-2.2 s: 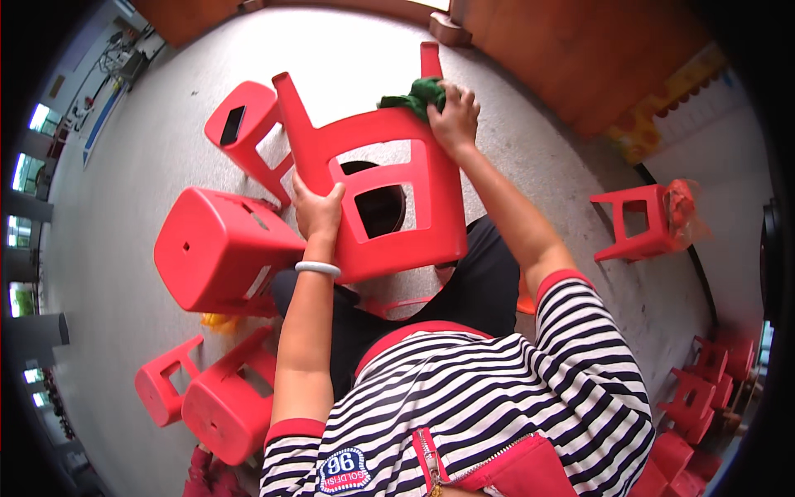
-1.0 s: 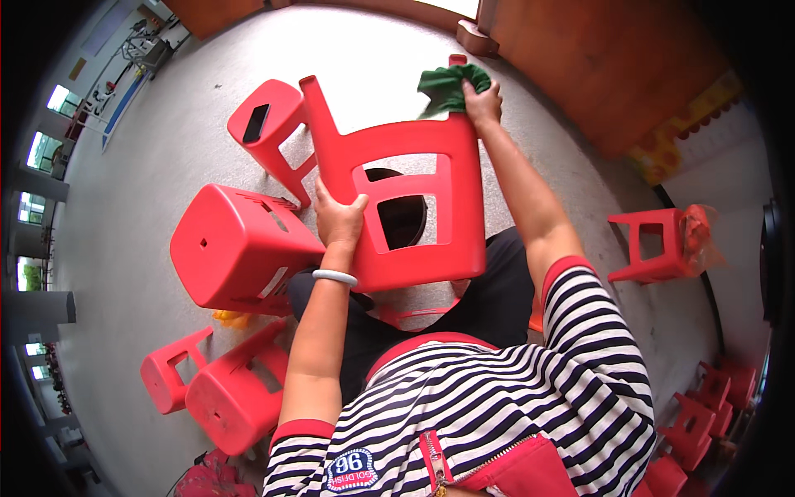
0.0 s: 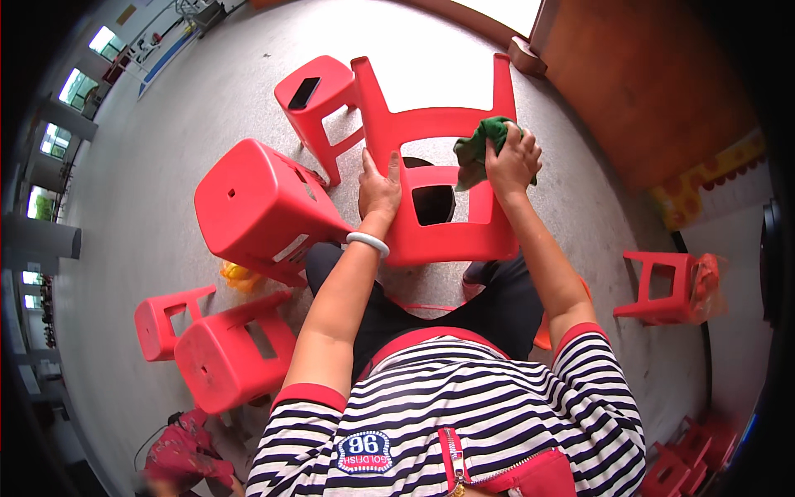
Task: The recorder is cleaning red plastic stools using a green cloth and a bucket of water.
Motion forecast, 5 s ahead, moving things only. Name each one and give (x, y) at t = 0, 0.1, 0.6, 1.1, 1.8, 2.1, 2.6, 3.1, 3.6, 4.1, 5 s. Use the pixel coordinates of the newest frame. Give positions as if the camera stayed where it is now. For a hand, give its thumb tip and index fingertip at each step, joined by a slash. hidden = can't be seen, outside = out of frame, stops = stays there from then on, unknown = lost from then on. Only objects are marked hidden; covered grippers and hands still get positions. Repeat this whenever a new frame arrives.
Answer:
red plastic stool: (437, 174) (434, 173) (454, 176) (455, 179) (444, 179) (445, 181) (439, 178) stops
green cloth: (482, 147) (475, 139) (387, 145) (425, 232) (492, 207) (464, 227) (402, 245) (497, 213) (493, 219) (437, 222) (427, 219)
left hand: (402, 155)/(360, 149) (385, 156)/(362, 148) (373, 157)/(365, 143) (383, 154)/(401, 161) (363, 154)/(379, 160) (367, 154)/(380, 158) (361, 156)/(379, 165) (363, 162)/(378, 170) (401, 173)/(349, 153) stops
right hand: (490, 140)/(507, 125) (480, 131)/(493, 116) (395, 149)/(383, 133) (433, 242)/(420, 231) (488, 217)/(513, 190) (465, 243)/(466, 219) (417, 260)/(395, 253) (501, 225)/(520, 203) (509, 209)/(518, 200) (442, 231)/(437, 223) (432, 227)/(425, 215)

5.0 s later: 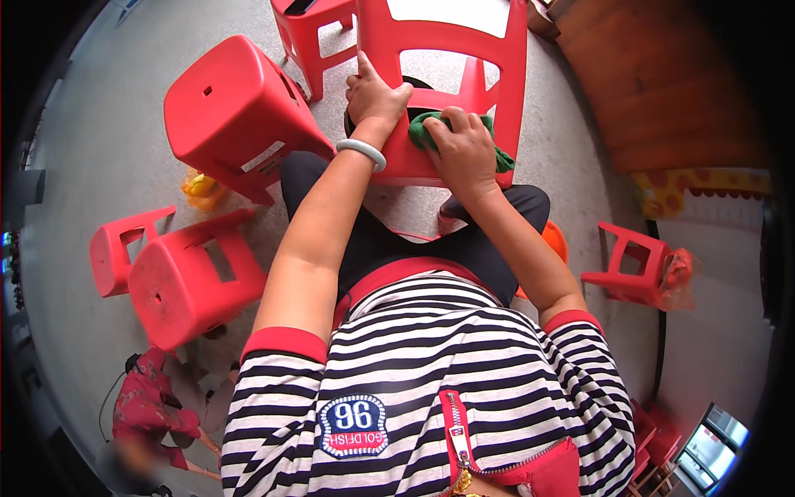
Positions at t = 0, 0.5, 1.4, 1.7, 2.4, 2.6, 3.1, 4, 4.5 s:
red plastic stool: (441, 99) (440, 99) (436, 96) (430, 96) (434, 93) (432, 93) (431, 91) (426, 95) (429, 83)
green cloth: (432, 130) (479, 152) (446, 152) (484, 150) (470, 137) (503, 107) (421, 25) (531, 98) (508, 136)
left hand: (407, 88)/(356, 56) (411, 88)/(355, 59) (397, 85)/(348, 55) (399, 88)/(351, 55) (402, 89)/(352, 55) (400, 90)/(351, 55) (404, 92)/(353, 55) (390, 85)/(335, 55) (476, 103)/(462, 81)
right hand: (435, 140)/(431, 125) (467, 175)/(470, 154) (428, 182)/(428, 165) (476, 171)/(482, 157) (469, 158)/(469, 140) (514, 102)/(527, 89) (407, 28)/(415, 17) (568, 109)/(553, 97) (526, 126)/(513, 120)

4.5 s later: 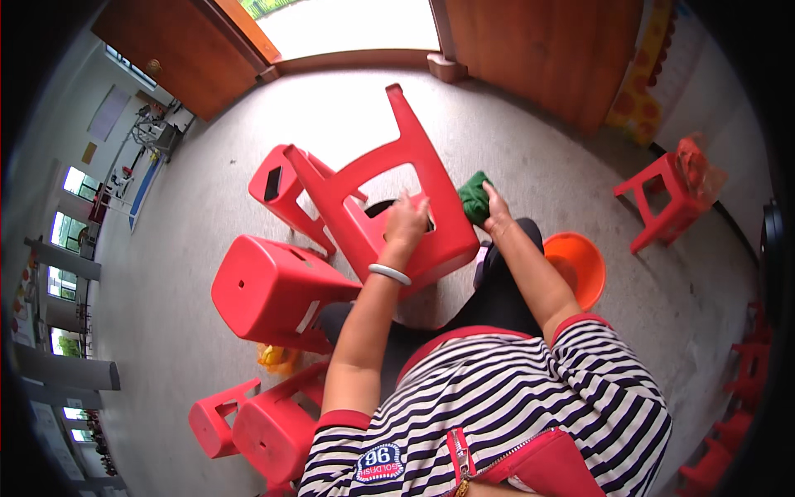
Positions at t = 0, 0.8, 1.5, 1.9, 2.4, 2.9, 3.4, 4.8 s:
green cloth: (473, 199) (478, 194) (394, 247) (447, 224) (400, 262) (449, 183) (393, 160) (324, 223)
left hand: (424, 199)/(406, 188) (338, 213)/(353, 202) (343, 241)/(365, 234) (337, 241)/(358, 236) (332, 246)/(354, 238) (324, 244)/(343, 246) (345, 225)/(333, 237) (362, 235)/(333, 232)
right hand: (480, 180)/(468, 184) (494, 177)/(475, 178) (381, 283)/(368, 272) (457, 241)/(447, 232) (406, 284)/(395, 280) (469, 157)/(474, 144) (376, 159)/(380, 134) (342, 231)/(321, 224)

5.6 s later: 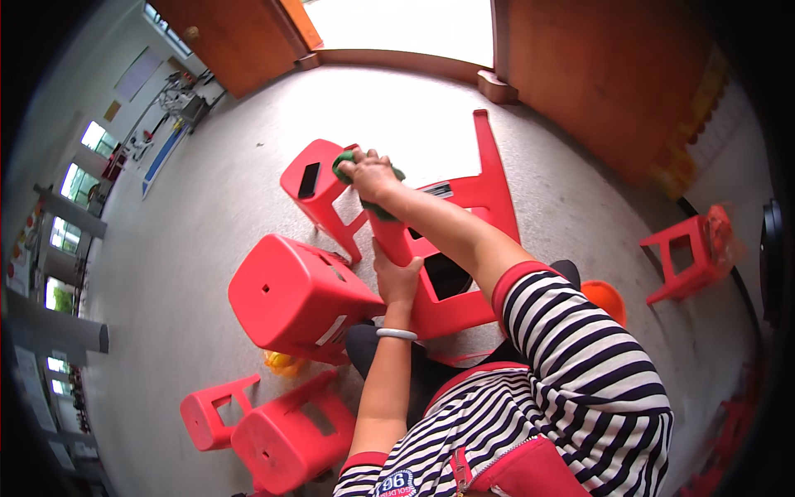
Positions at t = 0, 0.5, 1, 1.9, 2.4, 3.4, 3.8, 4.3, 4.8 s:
red plastic stool: (445, 242) (440, 240) (445, 239) (454, 239) (457, 240) (434, 247) (469, 234) (460, 239) (462, 244)
green cloth: (354, 171) (437, 156) (470, 138) (514, 247) (502, 152) (495, 240) (444, 237) (512, 173) (397, 215)
left hand: (420, 258)/(374, 236) (405, 257)/(360, 237) (413, 255)/(369, 233) (430, 250)/(379, 229) (431, 247)/(379, 230) (374, 258)/(354, 238) (396, 229)/(411, 234) (387, 242)/(406, 243) (392, 246)/(407, 247)
right hand: (357, 176)/(344, 169) (436, 178)/(430, 152) (470, 135)/(471, 114) (509, 247)/(519, 218) (492, 146)/(511, 124) (491, 221)/(487, 221) (434, 237)/(462, 209) (503, 168)/(514, 139) (415, 227)/(398, 205)

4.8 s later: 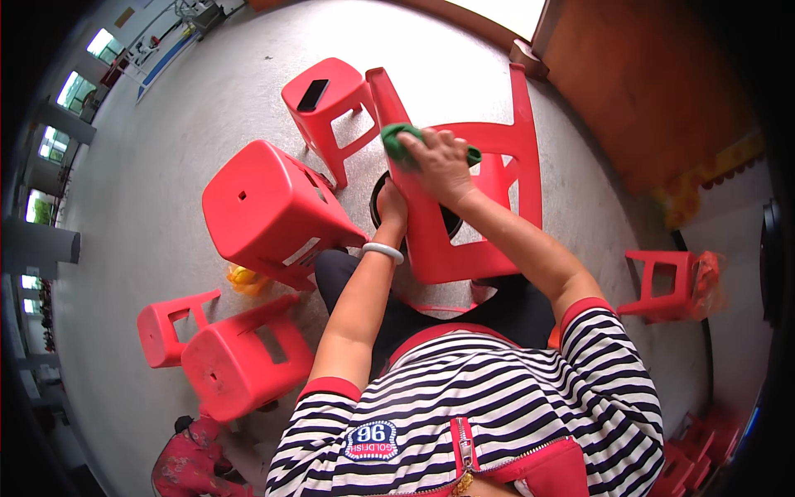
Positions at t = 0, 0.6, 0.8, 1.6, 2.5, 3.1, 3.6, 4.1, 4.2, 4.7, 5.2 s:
red plastic stool: (460, 193) (465, 183) (467, 181) (470, 175) (475, 181) (467, 175) (457, 177) stops
green cloth: (402, 143) (376, 83) (386, 136) (391, 126) (382, 89) (450, 189) (487, 130) (396, 130) (380, 116) (384, 133) (398, 134)
left hand: (387, 176)/(402, 181) (391, 179)/(405, 186) (393, 178)/(410, 184) (398, 178)/(414, 187) (399, 172)/(414, 182) (384, 167)/(410, 174) (413, 164)/(396, 171) (437, 176)/(379, 163) (437, 177)/(380, 161) (430, 182)/(379, 164) (434, 182)/(382, 160)
right hand: (418, 160)/(407, 132) (392, 91)/(378, 78) (403, 142)/(386, 133) (412, 125)/(388, 116) (394, 93)/(382, 84) (472, 197)/(455, 171) (489, 136)/(493, 114) (410, 139)/(399, 121) (391, 123)/(383, 108) (391, 136)/(377, 120) (402, 134)/(387, 117)

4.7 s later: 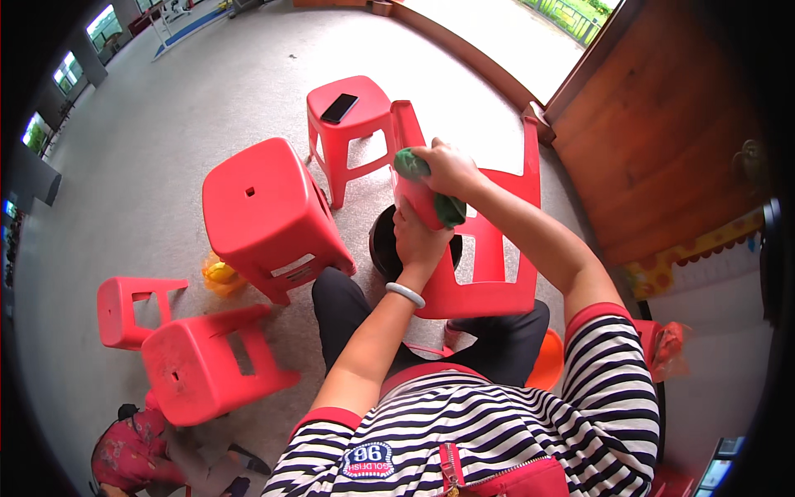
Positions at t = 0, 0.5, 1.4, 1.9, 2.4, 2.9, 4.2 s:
green cloth: (416, 168) (429, 173) (410, 124) (490, 180) (474, 173) (471, 228) (517, 228)
left hand: (448, 226)/(403, 196) (451, 227)/(407, 193) (451, 222)/(410, 190) (446, 215)/(402, 185) (445, 211)/(397, 182) (452, 209)/(400, 182) (440, 206)/(407, 180)
right hand: (423, 173)/(413, 153) (433, 173)/(422, 153) (413, 120)/(414, 113) (499, 189)/(495, 172) (483, 186)/(483, 170) (471, 241)/(477, 218) (518, 219)/(531, 201)

